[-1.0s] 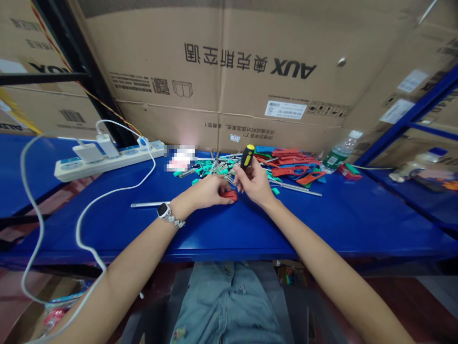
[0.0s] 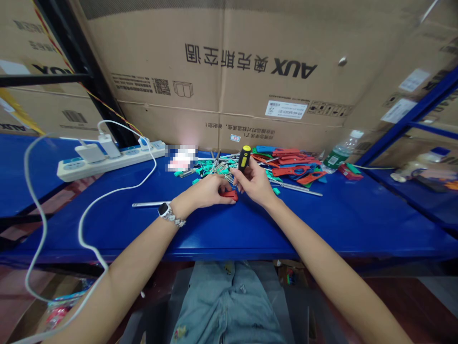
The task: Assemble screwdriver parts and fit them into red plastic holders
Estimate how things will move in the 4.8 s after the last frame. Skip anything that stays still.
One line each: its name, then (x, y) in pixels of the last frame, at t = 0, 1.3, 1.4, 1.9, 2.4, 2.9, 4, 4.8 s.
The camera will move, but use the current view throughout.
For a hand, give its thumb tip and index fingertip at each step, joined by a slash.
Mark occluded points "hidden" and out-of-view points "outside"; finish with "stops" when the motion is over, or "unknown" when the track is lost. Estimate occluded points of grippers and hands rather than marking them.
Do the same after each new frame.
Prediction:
assembled red handle with metal tube: (224, 196) (213, 197) stops
left hand: (235, 202)/(229, 197) (247, 154)/(251, 151) (249, 156)/(247, 145) (250, 157)/(254, 155) (251, 159)/(252, 155) (255, 158)/(249, 152) (255, 158)/(243, 147) (255, 159)/(245, 148)
right hand: (230, 171)/(237, 169) (234, 174)/(238, 176) (231, 175)/(243, 176) (236, 174)/(237, 177) (233, 174)/(236, 170) (229, 170)/(242, 170) (232, 171)/(248, 175) (230, 171)/(247, 175)

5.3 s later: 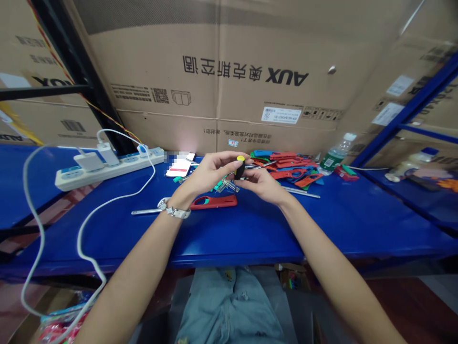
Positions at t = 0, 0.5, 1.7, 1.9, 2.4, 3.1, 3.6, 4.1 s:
assembled red handle with metal tube: (209, 203) (209, 203) (209, 203) (209, 203) (220, 195) (222, 200) stops
left hand: (245, 164)/(250, 162) (250, 161)/(255, 159) (253, 161)/(245, 165) (249, 158)/(252, 156) (228, 202)/(231, 195) (234, 205)/(229, 201) stops
right hand: (235, 184)/(234, 183) (235, 181)/(236, 178) (226, 182)/(235, 180) (228, 182)/(227, 181) (237, 183)/(233, 181) (226, 180)/(235, 177) (228, 182)/(235, 181) (236, 179)/(233, 180)

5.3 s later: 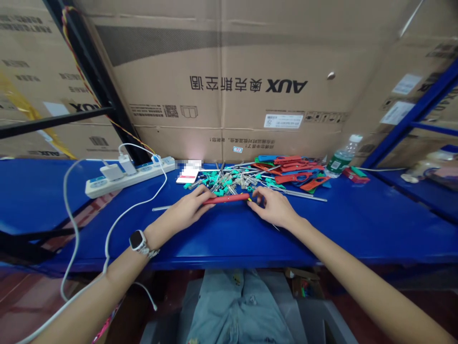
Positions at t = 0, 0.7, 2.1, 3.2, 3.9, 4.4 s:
assembled red handle with metal tube: (216, 200) (235, 154) (231, 161) stops
left hand: (213, 205)/(216, 202) (212, 157)/(219, 156) (237, 169)/(235, 172) (230, 167)/(231, 170) (259, 172)/(259, 174) (279, 165)/(277, 163)
right hand: (251, 203)/(253, 200) (254, 156)/(249, 154) (244, 161)/(243, 161) (248, 168)/(247, 168) (282, 177)/(280, 177) (288, 172)/(286, 173)

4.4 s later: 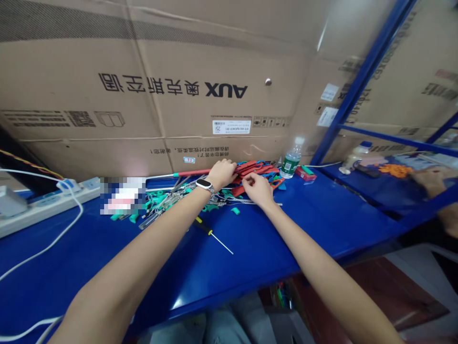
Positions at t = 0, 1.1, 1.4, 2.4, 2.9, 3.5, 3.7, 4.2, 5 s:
red plastic handle half: (240, 172) (175, 210) (175, 212) (174, 230) (167, 247) (169, 235) (170, 235) (173, 235) (181, 235)
red plastic handle half: hidden (178, 206) (190, 194) (208, 204) (222, 217) stops
metal tube with inner mechanism: hidden hidden hidden hidden hidden hidden hidden (171, 180) (145, 159)
left hand: (235, 174)/(234, 172) (151, 202)/(154, 209) (153, 201)/(155, 210) (157, 222)/(151, 229) (153, 250)/(155, 248) (181, 187)/(174, 189) (181, 187)/(176, 187) (181, 182)/(174, 184) (162, 172)/(153, 175)
right hand: (245, 181)/(243, 182) (189, 214)/(185, 205) (199, 194)/(197, 195) (195, 217)/(196, 204) (184, 248)/(189, 239) (182, 228)/(190, 222) (182, 224)/(190, 221) (184, 222)/(190, 219) (184, 205)/(191, 205)

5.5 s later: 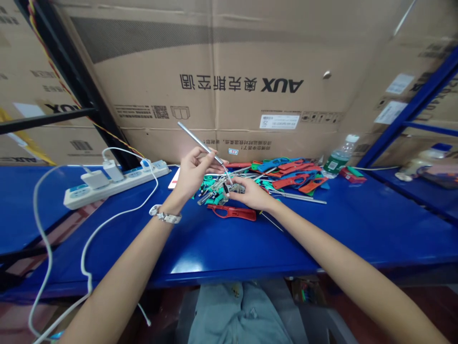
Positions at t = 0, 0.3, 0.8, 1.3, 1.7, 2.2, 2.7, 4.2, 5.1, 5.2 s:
metal tube with inner mechanism: (205, 148) (200, 161) (201, 187) (202, 194) (202, 195) (200, 198) (199, 200) (204, 208) stops
left hand: (218, 152)/(216, 153) (212, 162)/(207, 166) (217, 181)/(212, 186) (213, 189)/(211, 195) (214, 189)/(212, 195) (208, 194)/(206, 204) (206, 197)/(207, 213) (218, 207)/(217, 216) (219, 207)/(223, 212) (219, 208)/(223, 211)
right hand: (224, 194)/(224, 187) (242, 191)/(241, 189) (235, 209)/(246, 211) (234, 217)/(238, 214) (236, 211)/(236, 215) (236, 213)/(238, 219) (233, 213)/(237, 218) (240, 213)/(236, 210) (244, 215)/(241, 211) (244, 214)/(242, 210)

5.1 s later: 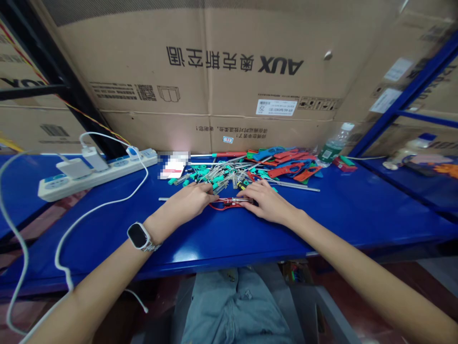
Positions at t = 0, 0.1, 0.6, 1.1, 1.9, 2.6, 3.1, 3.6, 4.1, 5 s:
left hand: (213, 197)/(217, 202) (213, 197)/(218, 201) (216, 200)/(218, 202) (228, 197)/(225, 196) (225, 195)/(224, 198) (231, 200)/(226, 202) (230, 208)/(230, 197) (229, 208)/(229, 199) (228, 206)/(229, 200) (219, 194)/(224, 192)

